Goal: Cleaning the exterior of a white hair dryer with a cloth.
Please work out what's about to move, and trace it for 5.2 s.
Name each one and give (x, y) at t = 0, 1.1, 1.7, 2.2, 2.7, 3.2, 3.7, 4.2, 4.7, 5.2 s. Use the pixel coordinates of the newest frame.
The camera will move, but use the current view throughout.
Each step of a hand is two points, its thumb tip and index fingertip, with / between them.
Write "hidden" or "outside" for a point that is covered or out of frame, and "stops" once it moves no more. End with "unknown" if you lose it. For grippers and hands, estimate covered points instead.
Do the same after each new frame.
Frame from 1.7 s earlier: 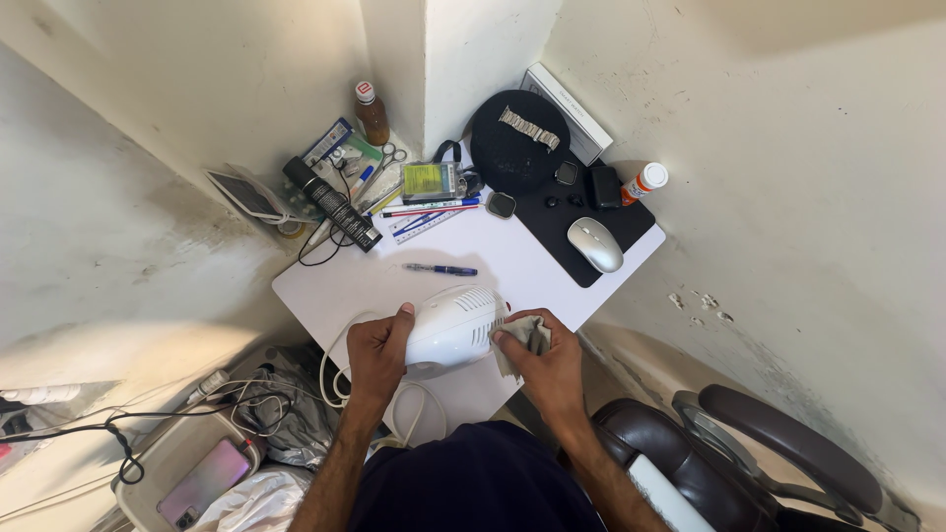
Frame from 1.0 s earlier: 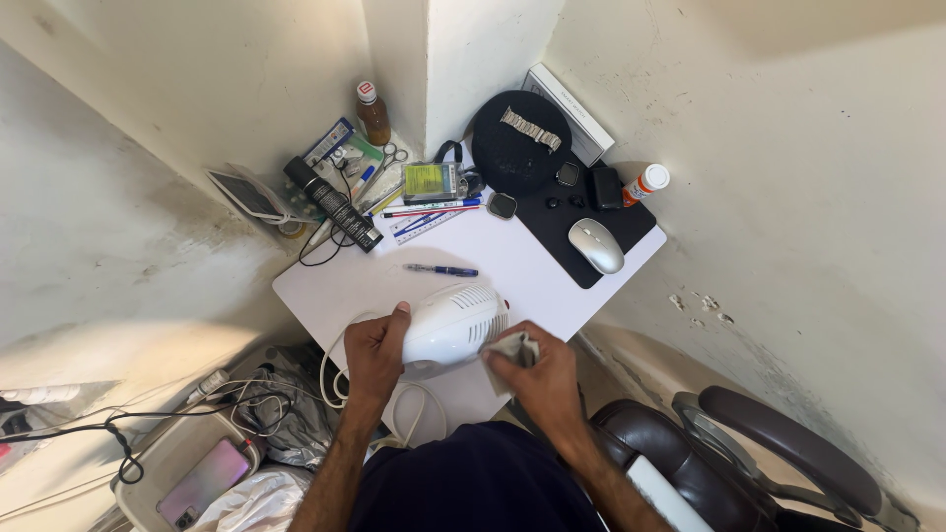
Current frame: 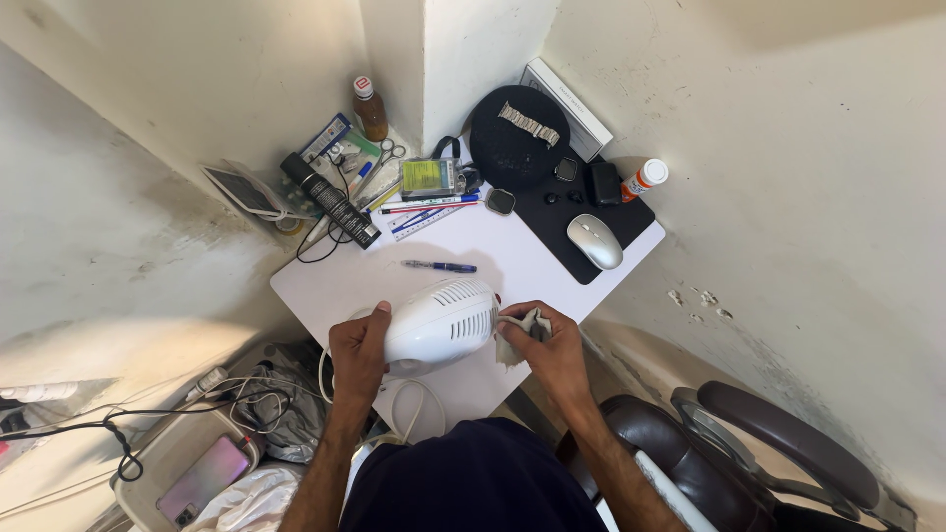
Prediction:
white corded hair dryer: (439, 324) (437, 321) (435, 325) (437, 327) (436, 327) (433, 330) (442, 331) (441, 337) (438, 345) (445, 348)
small grey cleaning cloth: (517, 334) (513, 354) (508, 332) (510, 329) (512, 332) (530, 340) (521, 335) (520, 328) (517, 336) (530, 348)
left hand: (384, 305)/(399, 347) (376, 304)/(394, 344) (376, 310)/(392, 353) (377, 311)/(392, 355) (377, 316)/(394, 358) (367, 325)/(390, 359) (382, 327)/(403, 363) (383, 333)/(399, 369) stops
right hand: (503, 327)/(502, 320) (493, 352)/(495, 347) (492, 326)/(492, 322) (492, 327)/(496, 320) (492, 329)/(493, 323) (517, 334)/(518, 326) (506, 331)/(504, 328) (501, 319)/(502, 316) (499, 330)/(498, 322) (517, 341)/(517, 332)

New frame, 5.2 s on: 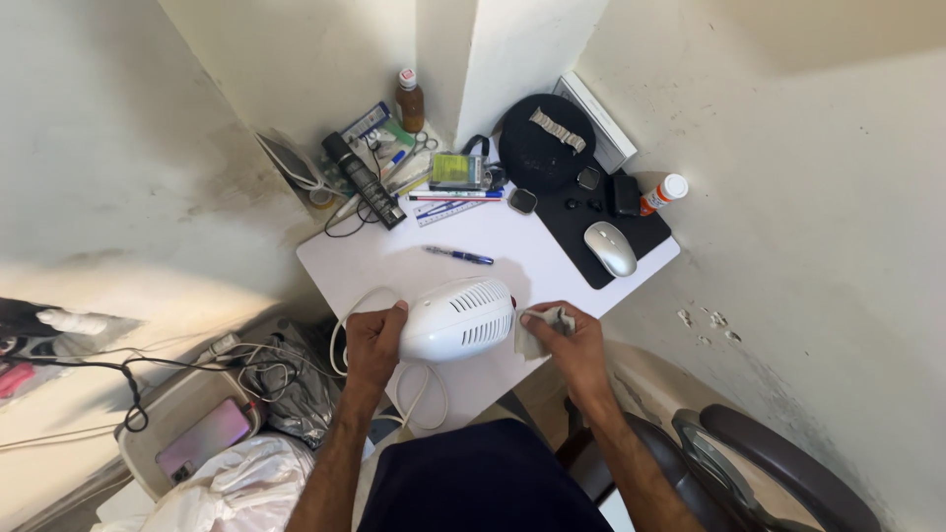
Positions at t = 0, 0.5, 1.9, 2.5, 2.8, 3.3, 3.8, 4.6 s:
white corded hair dryer: (457, 321) (507, 323) (515, 302) (496, 303) (482, 301) (467, 294) (462, 298) (440, 278)
small grey cleaning cloth: (538, 330) (556, 302) (544, 281) (554, 295) (571, 268) (429, 224) (403, 250) (449, 285)
left hand: (402, 304)/(406, 341) (500, 302)/(490, 330) (483, 305)/(486, 288) (457, 299)/(478, 281) (419, 270)/(469, 272) (399, 258)/(454, 261) (391, 267)/(450, 266) (370, 277)/(447, 259)
right hand: (526, 321)/(527, 314) (544, 304)/(537, 297) (549, 281)/(524, 285) (570, 300)/(536, 281) (585, 256)/(563, 251) (441, 221)/(419, 217) (418, 249)/(401, 261) (501, 321)/(452, 301)

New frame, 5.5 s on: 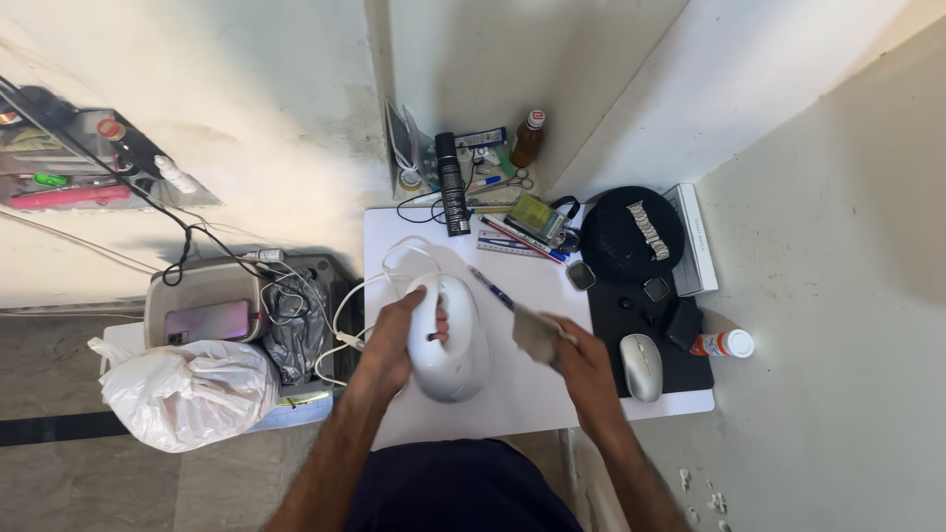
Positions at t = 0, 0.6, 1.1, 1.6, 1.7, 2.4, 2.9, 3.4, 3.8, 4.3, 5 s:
white corded hair dryer: (448, 338) (419, 341) (423, 343) (424, 339) (427, 337) (433, 339) (435, 340) (433, 346) (422, 348) (420, 343) (417, 335)
small grey cleaning cloth: (535, 334) (429, 319) (496, 304) (459, 311) (462, 325) (526, 341) (485, 372) (503, 304) (443, 282) (474, 339) (470, 280)
left hand: (421, 290)/(442, 303) (398, 291)/(416, 318) (392, 288)/(407, 314) (385, 288)/(402, 314) (388, 288)/(405, 312) (385, 290)/(404, 315) (385, 293)/(407, 317) (383, 303)/(402, 328) (369, 308)/(387, 332) (369, 302)/(387, 326) (409, 309)/(414, 330)
right hand: (556, 339)/(535, 317) (439, 379)/(406, 346) (515, 307)/(495, 289) (478, 334)/(453, 295) (483, 360)/(457, 317) (541, 347)/(524, 327) (496, 379)/(481, 349) (524, 307)/(501, 288) (464, 295)/(437, 277) (492, 352)/(470, 325) (484, 277)/(460, 267)

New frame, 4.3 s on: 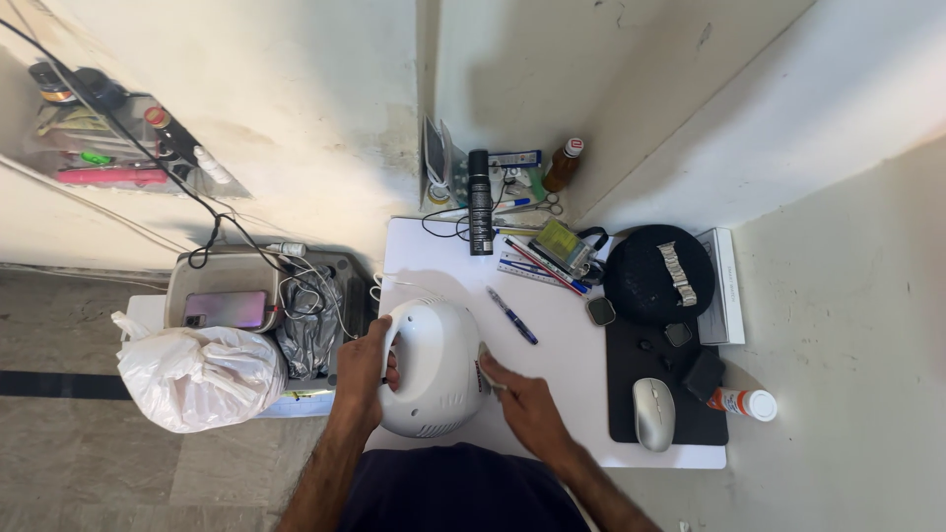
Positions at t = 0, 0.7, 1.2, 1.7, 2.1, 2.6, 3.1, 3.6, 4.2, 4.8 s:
white corded hair dryer: (430, 368) (429, 363) (434, 362) (441, 364) (450, 347) (454, 343) (443, 374) (443, 374) (449, 349) (449, 354)
small grey cleaning cloth: (485, 369) (488, 306) (467, 310) (461, 330) (525, 344) (520, 343) (490, 331) (485, 338) (523, 329) (531, 336)
left hand: (384, 320)/(399, 345) (423, 336)/(425, 355) (435, 348)/(433, 366) (425, 310)/(457, 356) (445, 286)/(464, 328) (465, 316)/(429, 287) (480, 335)/(479, 294) (466, 322)/(475, 308) (463, 313)/(431, 285) (465, 325)/(443, 326)
right hand: (502, 386)/(482, 355) (503, 305)/(480, 291) (480, 325)/(463, 305) (483, 381)/(454, 338) (543, 332)/(526, 318) (521, 332)/(521, 322) (494, 331)/(492, 309) (502, 330)/(491, 312) (525, 318)/(520, 309) (522, 325)/(518, 320)

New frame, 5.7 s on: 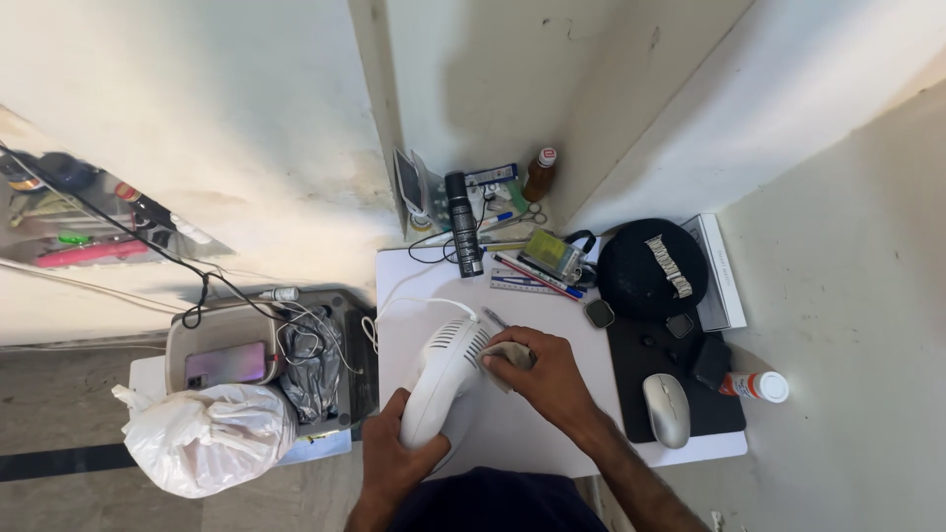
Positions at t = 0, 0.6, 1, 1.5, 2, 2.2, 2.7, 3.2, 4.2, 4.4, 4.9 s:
left hand: (439, 433)/(424, 413) (449, 431)/(433, 407) (454, 432)/(435, 409) stops

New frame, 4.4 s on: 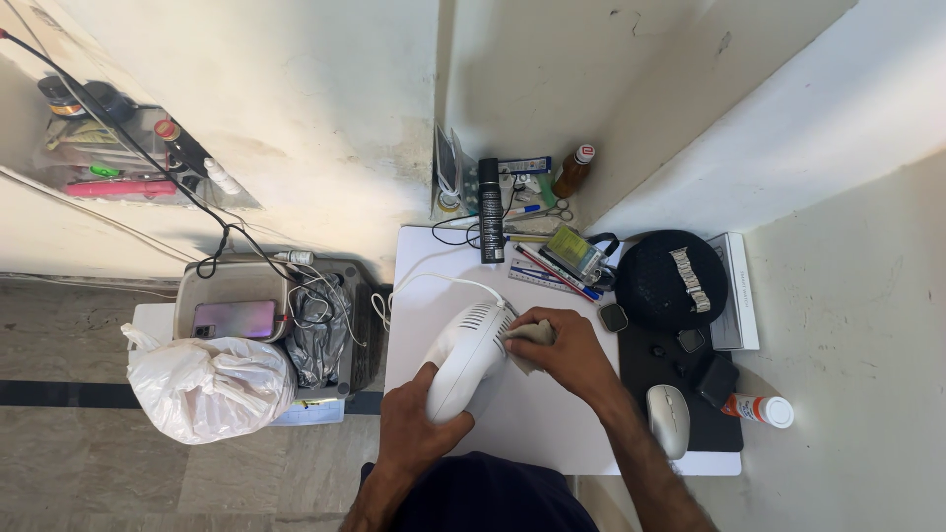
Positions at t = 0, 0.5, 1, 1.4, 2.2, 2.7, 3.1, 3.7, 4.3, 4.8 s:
right hand: (507, 346)/(509, 335) (509, 347)/(509, 335) (510, 348)/(516, 337) (511, 345)/(513, 334) (528, 340)/(532, 330) (509, 343)/(511, 334) (513, 342)/(512, 332) (511, 342)/(507, 338) (509, 341)/(508, 331) (508, 340)/(512, 329)

